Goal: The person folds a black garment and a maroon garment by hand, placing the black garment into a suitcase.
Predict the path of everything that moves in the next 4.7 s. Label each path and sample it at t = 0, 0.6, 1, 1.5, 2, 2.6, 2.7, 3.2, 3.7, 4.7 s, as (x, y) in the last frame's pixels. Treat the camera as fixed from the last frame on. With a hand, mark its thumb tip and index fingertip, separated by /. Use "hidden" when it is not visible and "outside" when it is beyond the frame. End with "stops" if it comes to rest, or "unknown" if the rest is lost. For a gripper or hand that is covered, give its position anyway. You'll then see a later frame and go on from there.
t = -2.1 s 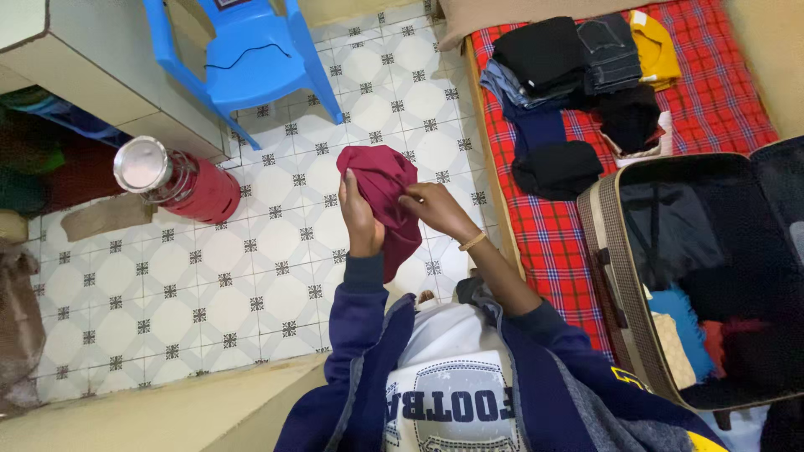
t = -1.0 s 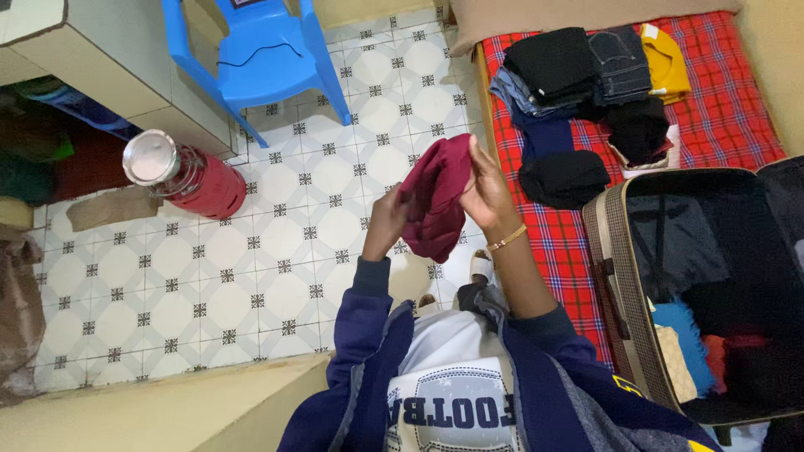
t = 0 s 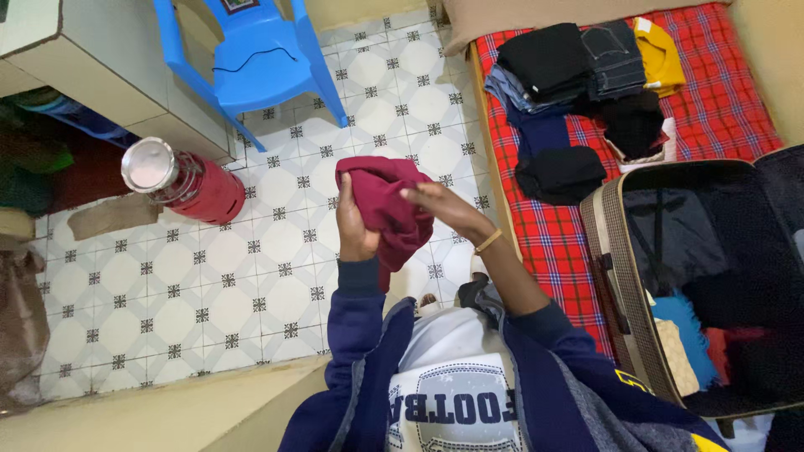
maroon garment: (387, 207) (405, 201) (411, 206) (374, 197) (367, 200) (372, 194) (385, 198) (412, 206) (425, 176) (407, 147)
left hand: (342, 175)/(363, 165) (360, 182)/(380, 177) (371, 170)/(378, 169) (288, 155)/(307, 165) (242, 158)/(264, 174) (232, 169)/(257, 166) (257, 162)/(281, 176) (366, 156)/(377, 148) (417, 207)/(404, 180) (406, 190)/(406, 189)
right hand: (408, 194)/(402, 204) (439, 149)/(409, 161) (424, 150)/(409, 160) (450, 203)/(460, 187) (470, 169)/(483, 157) (486, 92)/(477, 89) (483, 89)/(473, 92) (400, 154)/(403, 146) (420, 114)/(417, 109) (384, 59)/(380, 56)

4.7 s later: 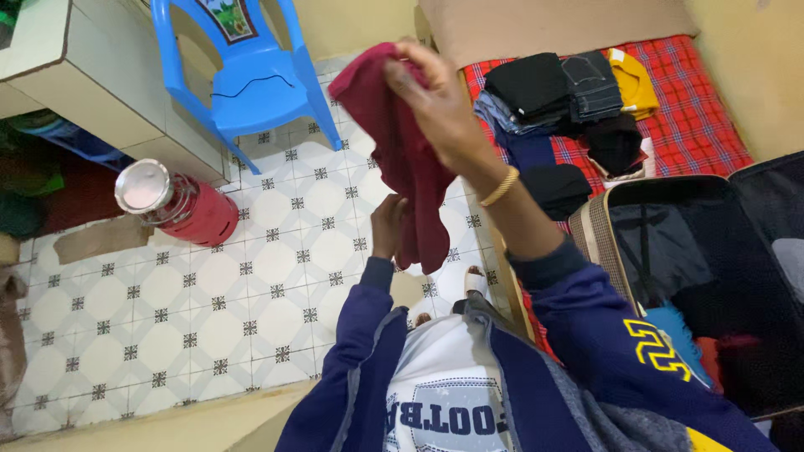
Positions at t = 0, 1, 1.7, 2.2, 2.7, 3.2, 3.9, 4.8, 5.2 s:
maroon garment: (404, 153) (393, 193) (381, 204) (390, 199) (384, 198) (392, 198) (407, 219) (394, 226) (382, 218)
left hand: (403, 199)/(403, 198) (388, 203)/(389, 195) (378, 209)/(376, 197) (382, 204)/(382, 191) (387, 205)/(385, 192) (395, 207)/(391, 190) (296, 208)/(300, 214) (305, 178)/(302, 186) (284, 179)/(288, 177)
right hand: (385, 63)/(381, 62) (404, 209)/(410, 201) (398, 205)/(401, 204) (400, 205)/(401, 202) (403, 206)/(403, 203) (404, 204)/(408, 201) (539, 154)/(529, 156) (481, 188)/(480, 185) (466, 180)/(467, 162)

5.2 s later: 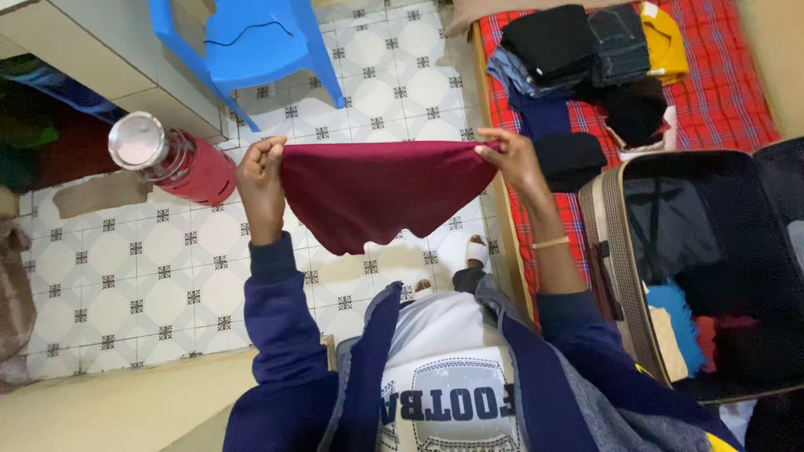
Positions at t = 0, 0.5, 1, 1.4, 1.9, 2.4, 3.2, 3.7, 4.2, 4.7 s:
maroon garment: (383, 188) (395, 181) (397, 180) (382, 173) (366, 144) (420, 182) (391, 208) (336, 230) (292, 224) (308, 213)
left hand: (278, 144)/(282, 141) (288, 174)/(290, 167) (301, 191)/(290, 171) (267, 160)/(257, 161) (187, 157)/(209, 156) (351, 93)/(379, 96) (321, 159)/(360, 134) (275, 183)/(293, 182) (221, 207)/(248, 218) (209, 198)/(233, 208)
right hand: (474, 150)/(476, 130) (488, 134)/(488, 115) (491, 130)/(494, 105) (498, 105)/(506, 97) (516, 32)/(503, 38) (404, 80)/(402, 88) (329, 146)/(338, 95) (292, 181)/(288, 145) (320, 246)/(301, 207) (344, 205)/(363, 177)

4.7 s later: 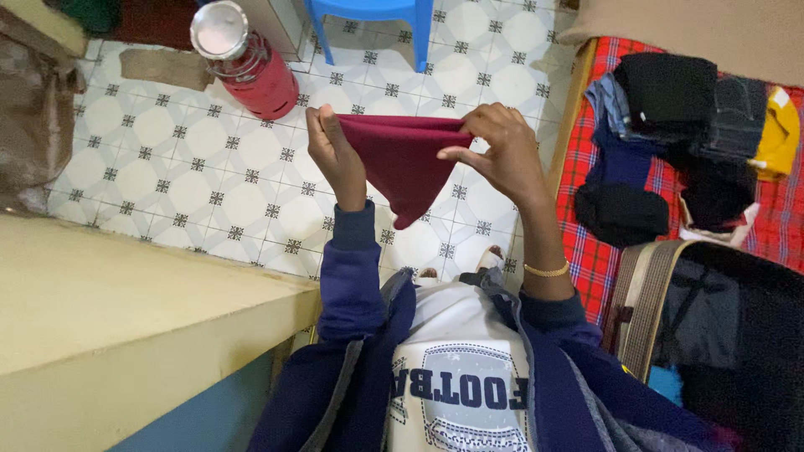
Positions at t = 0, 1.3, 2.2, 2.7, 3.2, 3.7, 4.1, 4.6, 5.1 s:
maroon garment: (404, 157) (465, 134) (470, 153) (460, 163) (478, 174) (487, 144) (495, 143) (483, 207) (486, 146)
left hand: (323, 111)/(336, 129) (473, 115)/(469, 132) (487, 155)/(470, 94) (451, 119)/(467, 107) (490, 131)/(479, 115) (528, 97)/(512, 85) (546, 89)/(526, 68) (452, 86)/(440, 79) (485, 157)/(477, 136)
right hand: (441, 160)/(467, 140) (472, 126)/(469, 139) (492, 114)/(486, 122) (483, 129)/(500, 100) (491, 126)/(493, 114) (469, 164)/(473, 136) (472, 185)/(470, 162) (480, 163)/(475, 164) (510, 135)/(492, 127)

